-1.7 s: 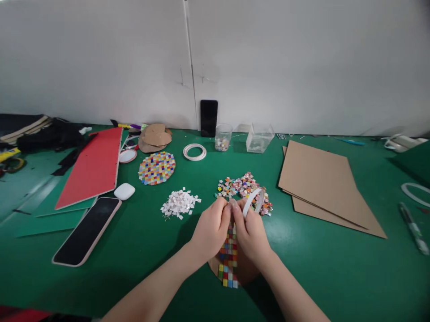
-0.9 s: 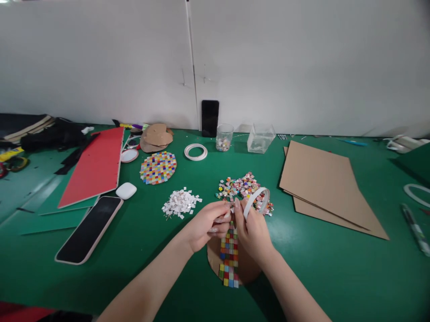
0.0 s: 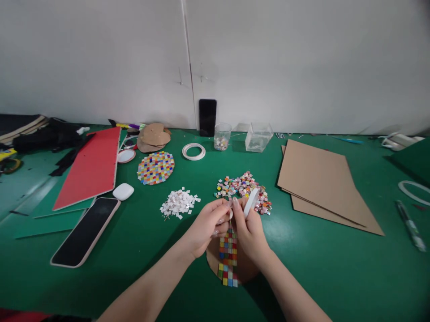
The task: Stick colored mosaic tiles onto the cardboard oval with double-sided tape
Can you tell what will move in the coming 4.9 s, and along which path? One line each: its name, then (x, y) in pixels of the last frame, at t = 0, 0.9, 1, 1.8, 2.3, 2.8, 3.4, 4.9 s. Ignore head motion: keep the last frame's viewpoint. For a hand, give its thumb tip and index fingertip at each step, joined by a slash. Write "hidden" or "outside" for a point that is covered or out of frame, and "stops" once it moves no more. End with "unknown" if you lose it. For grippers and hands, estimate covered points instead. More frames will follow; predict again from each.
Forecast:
right hand: (234, 202)/(234, 217) (235, 204)/(238, 219) (235, 205)/(238, 220) (230, 210)/(232, 224) (236, 207)/(237, 221) (235, 205)/(237, 221) (232, 206)/(235, 221) (232, 210)/(234, 225)

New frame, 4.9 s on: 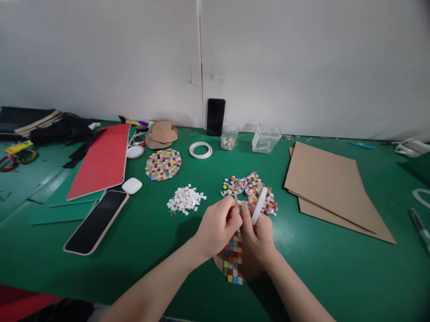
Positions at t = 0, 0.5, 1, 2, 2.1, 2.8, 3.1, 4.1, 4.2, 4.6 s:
white double-sided tape roll: (259, 205) (272, 207) (276, 205) (263, 203) stops
left hand: (235, 209)/(232, 219) (214, 186)/(210, 200) (232, 189)/(237, 201) (191, 187)/(188, 195) (190, 190)/(187, 195) (190, 190)/(187, 191) (190, 187)/(187, 193) (185, 186)/(187, 172) (184, 185)/(186, 173) (179, 187)/(181, 181)
right hand: (240, 208)/(241, 222) (251, 207)/(250, 227) (260, 204)/(256, 223) (245, 205)/(250, 223) (244, 205)/(249, 223) (240, 207)/(248, 224) stops

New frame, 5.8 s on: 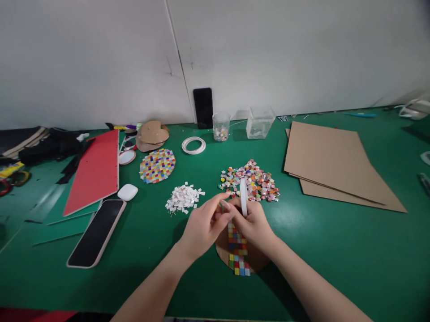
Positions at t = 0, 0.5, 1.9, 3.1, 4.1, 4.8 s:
white double-sided tape roll: (243, 196) (234, 199) (231, 199) (233, 215) (237, 203) (235, 205)
small mosaic tile: (225, 205) (216, 203) hidden hidden hidden hidden
left hand: (224, 209)/(226, 200) (212, 203)/(213, 204) (218, 204)/(222, 184) (214, 193)/(217, 204) (203, 188)/(209, 194) (207, 195)/(216, 199)
right hand: (225, 204)/(227, 218) (225, 202)/(224, 222) (235, 211)/(234, 224) (243, 223)/(243, 240) (250, 219)/(231, 219) (245, 222)/(242, 233)

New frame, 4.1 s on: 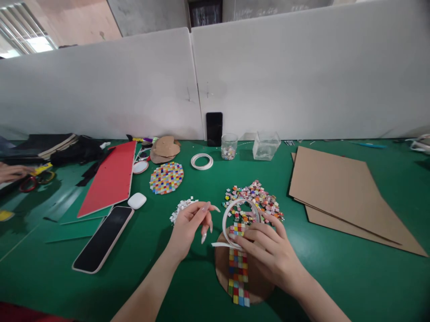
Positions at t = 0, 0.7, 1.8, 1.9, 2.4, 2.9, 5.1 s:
white double-sided tape roll: (241, 223) (239, 225) (237, 227) (237, 227) (238, 227) (239, 233) hidden
left hand: (210, 205)/(215, 211) (213, 211)/(220, 216) (221, 217)/(224, 224) (220, 215)/(222, 225) (226, 225)/(224, 227) (225, 229)/(223, 239) unknown
right hand: (253, 241)/(234, 239) (248, 244)/(244, 254) (244, 240)/(241, 252) (244, 240)/(241, 252) (245, 236)/(246, 251) (249, 241)/(250, 256) unknown

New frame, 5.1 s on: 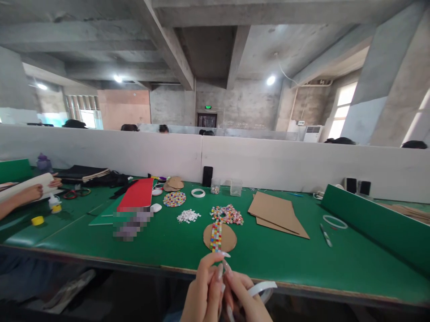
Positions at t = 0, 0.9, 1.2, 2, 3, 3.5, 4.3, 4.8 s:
white double-sided tape roll: (259, 292) (249, 300) (265, 291) (270, 298) (273, 299) (270, 303) (265, 294) hidden
left hand: (220, 272)/(223, 259) (226, 273)/(221, 289) (223, 299)/(230, 308) (220, 293)/(226, 305) (229, 288)/(227, 304) (226, 292)/(222, 304) (227, 280)/(222, 293) (223, 280)/(214, 289)
right hand: (227, 269)/(223, 303) (235, 276)/(231, 294) (235, 274)/(226, 285) (228, 278)/(223, 271) (232, 306)/(221, 286) (232, 284)/(214, 291) (231, 287)/(218, 286) unknown

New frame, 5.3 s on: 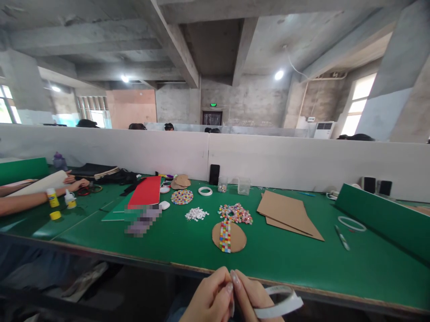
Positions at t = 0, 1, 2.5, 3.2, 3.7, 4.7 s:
white double-sided tape roll: hidden (266, 275) hidden hidden hidden (239, 218)
left hand: (237, 286)/(230, 299) (230, 256)/(225, 272) unknown

